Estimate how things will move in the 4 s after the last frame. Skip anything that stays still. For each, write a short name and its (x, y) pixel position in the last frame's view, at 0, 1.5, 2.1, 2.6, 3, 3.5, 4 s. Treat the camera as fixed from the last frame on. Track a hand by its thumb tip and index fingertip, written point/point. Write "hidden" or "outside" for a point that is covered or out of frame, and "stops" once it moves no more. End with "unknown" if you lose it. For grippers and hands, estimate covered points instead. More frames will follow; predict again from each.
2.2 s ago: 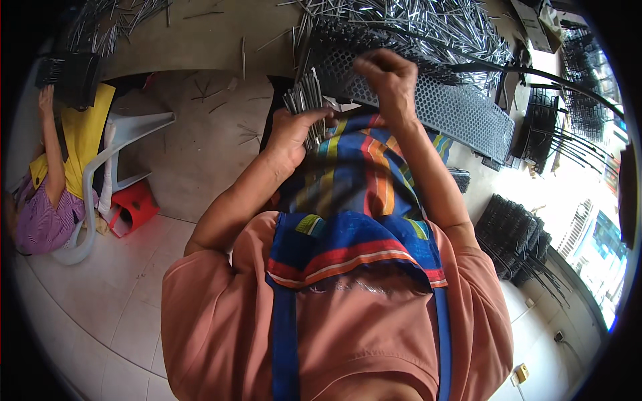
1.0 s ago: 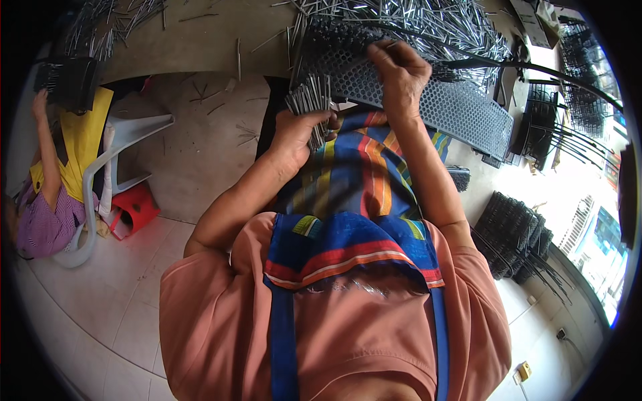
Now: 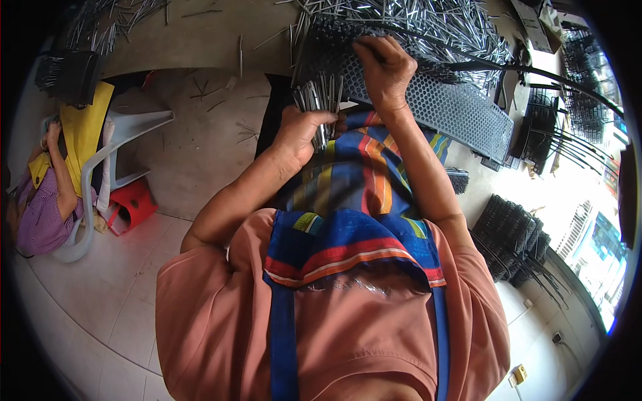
bundle of thin metal tubes: (319, 106) (326, 110) (327, 107) (328, 112) (334, 114) stops
left hand: (334, 117)/(339, 105) (340, 119)/(345, 113) (342, 117)/(347, 107) (344, 120)/(347, 113) (349, 123)/(352, 117) stops
right hand: (358, 47)/(363, 41) (371, 58)/(374, 53) (369, 65)/(372, 62) (402, 63)/(401, 58) (401, 59)/(403, 52) (396, 57)/(398, 52) (389, 62)/(391, 56)

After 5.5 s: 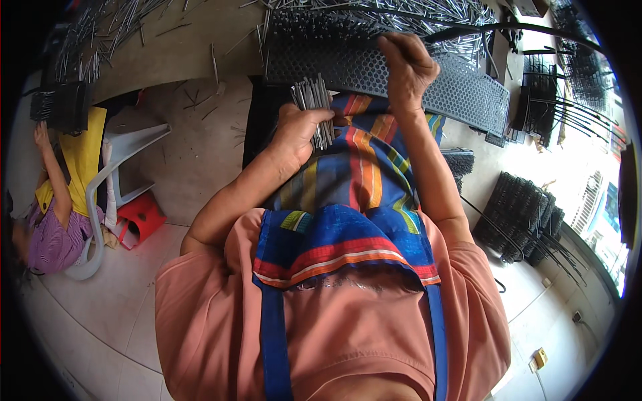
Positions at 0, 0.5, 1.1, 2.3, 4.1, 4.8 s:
bundle of thin metal tubes: (315, 106) (319, 104) (318, 101) (323, 107) (311, 103) (300, 110)
right hand: (382, 41)/(383, 38) (371, 40)/(374, 35) (363, 49)/(367, 43) (398, 45)/(400, 44) (370, 40)/(377, 36) (341, 62)/(341, 62)

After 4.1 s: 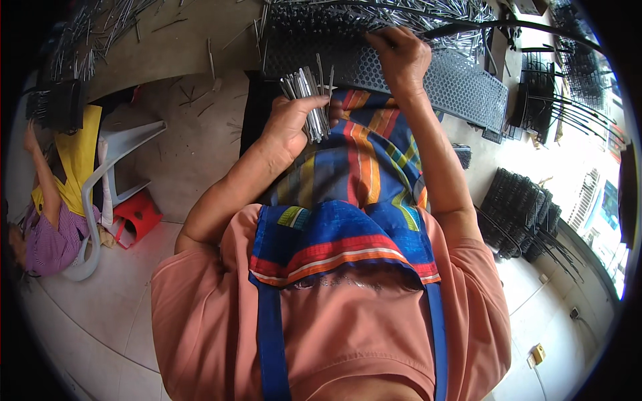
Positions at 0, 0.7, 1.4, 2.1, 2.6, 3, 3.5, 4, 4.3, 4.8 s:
bundle of thin metal tubes: (309, 98) (298, 105) (278, 101) (277, 97) (274, 96) (277, 98) (279, 101) (278, 98) (280, 99) (287, 100)
left hand: (327, 99)/(331, 94) (319, 111)/(322, 102) (297, 104)/(298, 94) (296, 100)/(297, 93) (292, 98)/(296, 93) (298, 98)/(300, 86) (297, 102)/(297, 92) (297, 96)/(299, 91) (299, 96)/(300, 91) (302, 96)/(306, 86)
right hand: (369, 35)/(377, 31) (340, 57)/(340, 57) (290, 31)/(290, 26) (272, 26)/(274, 22) (283, 32)/(287, 24) (298, 68)/(300, 70) (311, 28)/(310, 21) (298, 27)/(298, 22) (292, 32)/(295, 25) (299, 74)/(304, 72)

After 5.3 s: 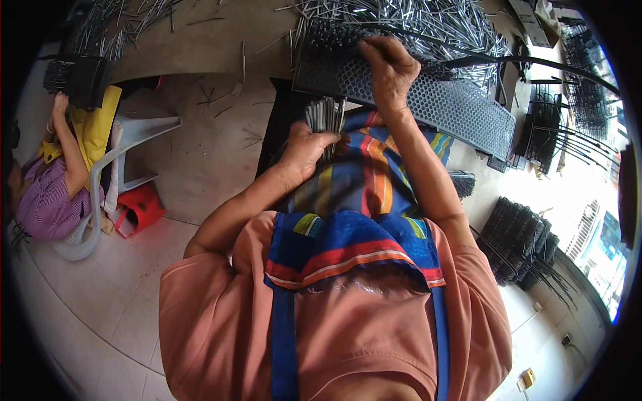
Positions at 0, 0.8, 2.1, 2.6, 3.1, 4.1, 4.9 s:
bundle of thin metal tubes: (325, 122) (316, 111) (324, 112) (326, 112) (332, 112) (331, 107) (329, 112)
left hand: (339, 134)/(344, 129) (332, 116)/(335, 110) (340, 117)/(342, 110) (342, 120)/(346, 109) (346, 118)/(352, 107) (347, 114)/(352, 107) (344, 121)/(349, 113)
right hand: (364, 45)/(366, 42) (350, 52)/(352, 45) (372, 55)/(372, 50) (363, 57)/(364, 50) (353, 94)/(356, 97) (387, 61)/(391, 57) (382, 62)/(384, 51)

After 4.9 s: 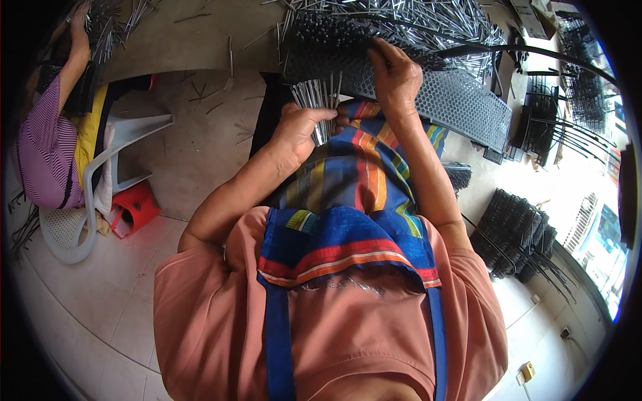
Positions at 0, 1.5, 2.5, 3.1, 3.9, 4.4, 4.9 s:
bundle of thin metal tubes: (319, 104) (293, 100) (294, 99) (301, 118) (305, 107) (306, 116) (306, 110)
left hand: (335, 113)/(340, 105) (311, 101)/(311, 91) (314, 97)/(317, 91) (318, 125)/(322, 116) (322, 107)/(328, 96) (320, 118)/(325, 108) (321, 111)/(324, 104)
right hand: (374, 52)/(375, 41) (306, 42)/(310, 35) (319, 70)/(320, 71) (335, 43)/(335, 35) (323, 81)/(324, 81) (357, 43)/(357, 38) (345, 46)/(346, 39)

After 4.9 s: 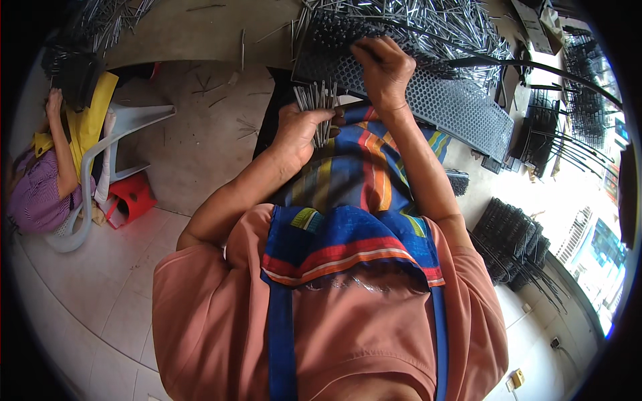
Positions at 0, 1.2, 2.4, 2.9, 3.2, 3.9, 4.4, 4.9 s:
left hand: (332, 111)/(335, 104) (337, 116)/(341, 109) (341, 115)/(345, 107) (329, 113)/(335, 105) (332, 111)/(336, 103) (335, 105)/(339, 101) (328, 104)/(333, 101) (316, 114)/(319, 103)
right hand: (361, 48)/(363, 41) (385, 64)/(385, 63) (343, 94)/(341, 93) (387, 52)/(391, 47) (371, 57)/(375, 51) (362, 63)/(362, 44) (339, 84)/(340, 82) (331, 38)/(335, 34)

